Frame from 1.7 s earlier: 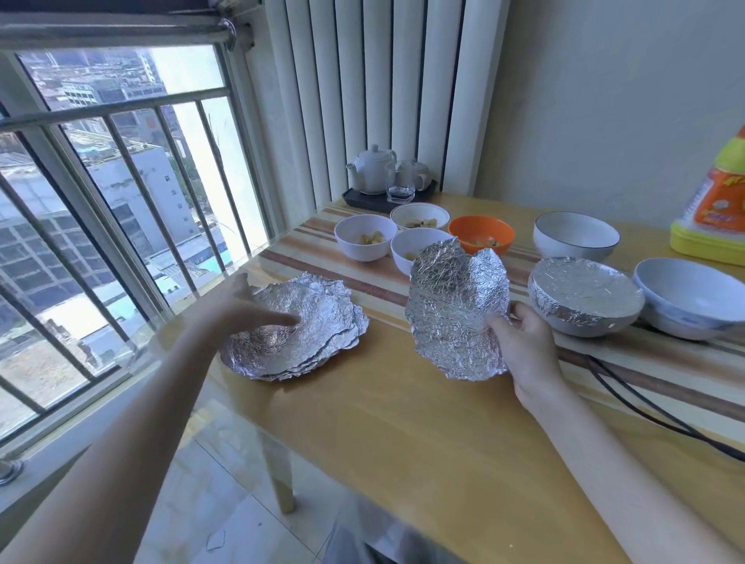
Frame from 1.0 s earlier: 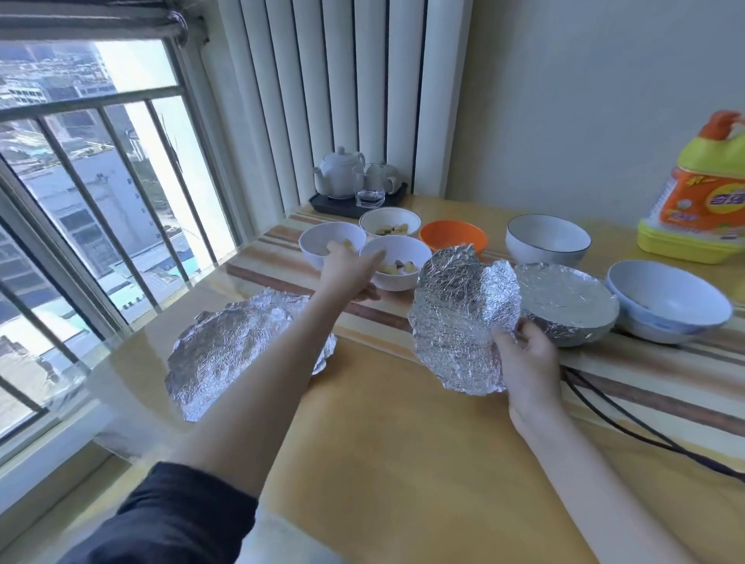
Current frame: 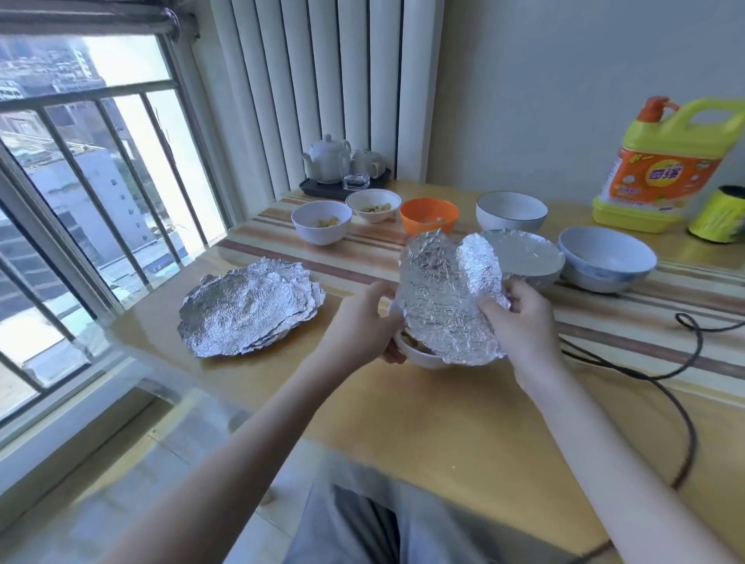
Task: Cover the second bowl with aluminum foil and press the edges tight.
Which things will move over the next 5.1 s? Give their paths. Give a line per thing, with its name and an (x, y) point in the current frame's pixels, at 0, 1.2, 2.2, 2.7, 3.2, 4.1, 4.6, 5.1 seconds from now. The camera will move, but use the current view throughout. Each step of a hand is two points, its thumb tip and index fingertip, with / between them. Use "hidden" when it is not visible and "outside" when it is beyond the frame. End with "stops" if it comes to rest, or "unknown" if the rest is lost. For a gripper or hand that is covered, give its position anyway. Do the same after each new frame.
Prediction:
crinkled aluminum foil sheet: (452, 299) (447, 227) (431, 329) (437, 328) (437, 326) (439, 335) (430, 335) (436, 334)
small white bowl with food pieces: (419, 348) (437, 338) (437, 338) (437, 338) (437, 338) (436, 344) (429, 345) (435, 344)
left hand: (390, 315)/(403, 303) (383, 241)/(382, 241) (415, 320)/(416, 281) (458, 374)/(407, 272) (460, 360)/(392, 253) (424, 280)/(418, 303) (413, 285)/(419, 301) (397, 268)/(411, 282)
right hand: (476, 290)/(478, 293) (481, 249)/(483, 248) (508, 281)/(474, 258) (454, 300)/(442, 281) (460, 294)/(462, 289) (453, 284)/(464, 313) (460, 284)/(465, 312) (505, 252)/(480, 284)

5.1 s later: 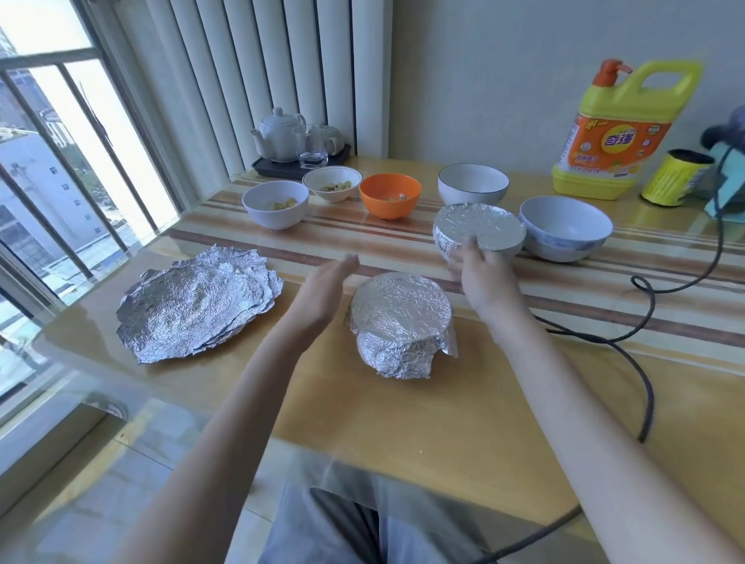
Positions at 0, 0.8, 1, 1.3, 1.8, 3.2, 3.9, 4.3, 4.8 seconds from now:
crinkled aluminum foil sheet: (400, 316) (401, 321) (400, 323) (397, 325) (377, 313) (373, 319) (371, 315) (371, 302) (369, 302)
small white bowl with food pieces: (400, 327) (401, 329) (400, 332) (397, 332) (378, 322) (373, 330) (370, 326) (371, 312) (369, 312)
left hand: (355, 251)/(373, 265) (360, 269)/(387, 288) (381, 263)/(395, 267) (375, 278)/(392, 295) (319, 295)/(345, 307) (375, 261)/(395, 278) (333, 257)/(366, 257) (313, 282)/(340, 266) (351, 236)/(373, 243)
right hand: (466, 228)/(443, 262) (420, 258)/(424, 301) (455, 258)/(440, 261) (443, 288)/(445, 319) (373, 269)/(368, 283) (416, 285)/(403, 286) (428, 288)/(413, 283) (402, 241)/(385, 266) (422, 279)/(426, 262)

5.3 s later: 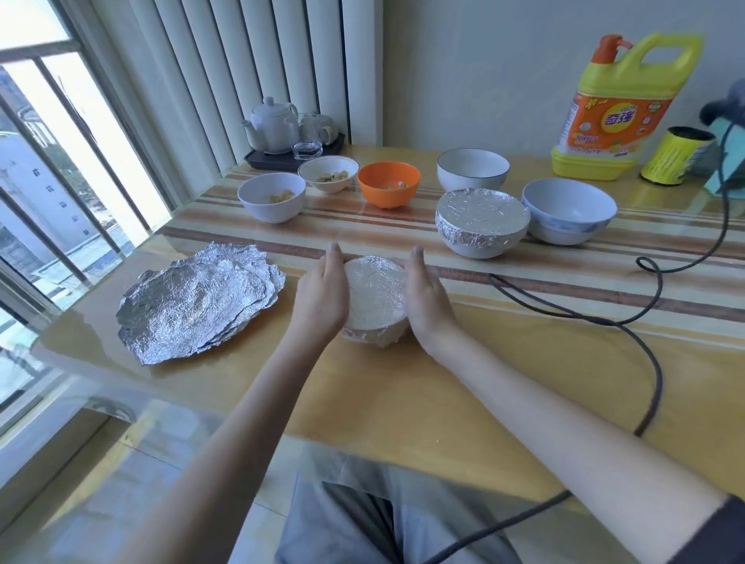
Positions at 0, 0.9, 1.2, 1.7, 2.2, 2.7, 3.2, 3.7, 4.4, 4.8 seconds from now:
crinkled aluminum foil sheet: (376, 295) (374, 297) (369, 297) (367, 298) (378, 297) (382, 293) (402, 296) (396, 302) (373, 295) (375, 293)
small white bowl with food pieces: (376, 305) (374, 307) (369, 306) (367, 307) (378, 306) (382, 301) (402, 308) (394, 312) (373, 305) (375, 303)
left hand: (330, 237)/(356, 256) (308, 229)/(330, 219) (336, 225)/(356, 229) (310, 237)/(345, 244) (303, 238)/(331, 240) (328, 233)/(366, 251) (404, 357)/(441, 241) (376, 362)/(438, 262) (354, 233)/(384, 269) (329, 230)/(369, 243)
right hand: (414, 236)/(388, 260) (421, 235)/(408, 238) (401, 229)/(382, 245) (428, 267)/(416, 264) (450, 273)/(439, 264) (437, 247)/(416, 252) (439, 326)/(438, 284) (422, 330)/(416, 292) (409, 250)/(396, 258) (443, 262)/(424, 256)

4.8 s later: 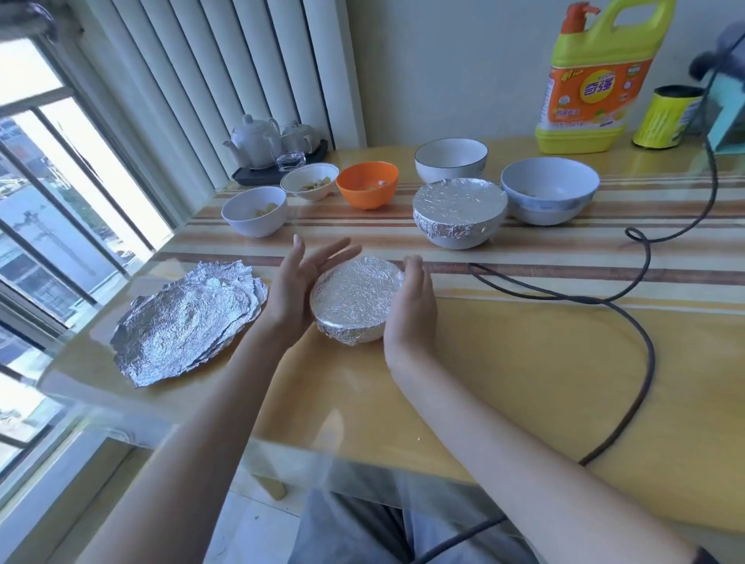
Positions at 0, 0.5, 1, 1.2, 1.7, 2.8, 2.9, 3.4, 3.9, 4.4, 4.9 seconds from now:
crinkled aluminum foil sheet: (355, 295) (356, 295) (353, 271) (356, 273) (357, 274) (352, 276) stops
small white bowl with food pieces: (356, 305) (356, 304) (354, 281) (357, 282) (358, 284) (345, 290) stops
left hand: (303, 237)/(348, 245) (290, 242)/(335, 245) (295, 247)/(333, 251) (270, 245)/(289, 237) (312, 222)/(352, 242) (383, 323)/(374, 235) (376, 332)/(377, 229) (357, 339)/(378, 249) stops
right hand: (415, 257)/(399, 253) (404, 272)/(417, 261) (385, 207)/(353, 239) (411, 204)/(374, 225) (379, 209)/(361, 235) (375, 304)/(386, 281) (372, 305)/(384, 272) (371, 304)/(381, 290) (383, 296)/(385, 289) (385, 287)/(389, 282) (381, 284)/(392, 284)

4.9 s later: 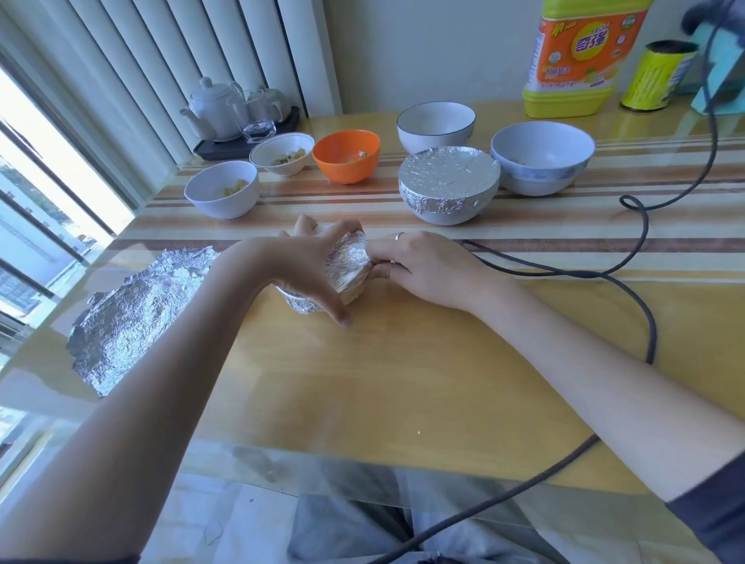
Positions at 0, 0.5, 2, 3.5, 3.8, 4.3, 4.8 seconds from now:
crinkled aluminum foil sheet: (339, 264) (339, 265) (330, 263) (327, 265) (329, 264) (314, 274) (321, 269)
small white bowl with food pieces: (334, 277) (335, 278) (326, 276) (320, 279) stops
left hand: (350, 327)/(361, 224) (350, 328)/(363, 226) (353, 319)/(351, 188) (352, 308)/(345, 226) (354, 314)/(340, 223) (379, 297)/(322, 215) (312, 328)/(360, 233)
right hand: (368, 267)/(380, 267) (364, 275)/(378, 264) (398, 290)/(387, 247) (361, 235)/(363, 216) (376, 215)/(366, 227) (381, 212)/(368, 229) (307, 321)/(355, 264)

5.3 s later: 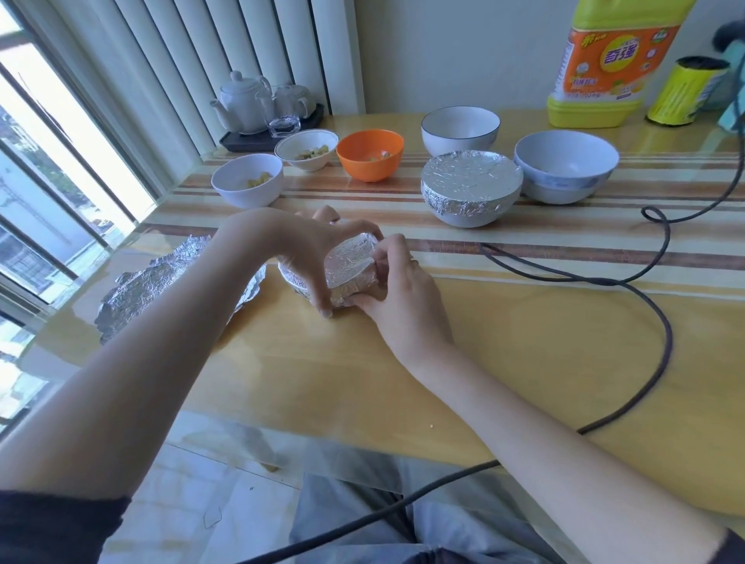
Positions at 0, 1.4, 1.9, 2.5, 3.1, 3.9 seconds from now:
crinkled aluminum foil sheet: (342, 263) (342, 260) (343, 261) (331, 269) stops
small white bowl with food pieces: (339, 274) (339, 273) (340, 273) (326, 281) stops
left hand: (328, 319)/(383, 232) (329, 321)/(378, 232) (329, 318)/(380, 235) (353, 326)/(366, 228) (340, 320)/(389, 262) (341, 325)/(387, 267)
right hand: (348, 297)/(372, 262) (362, 280)/(385, 266) (366, 275)/(381, 282) (380, 268)/(367, 263) (340, 315)/(372, 292) (359, 294)/(361, 289)

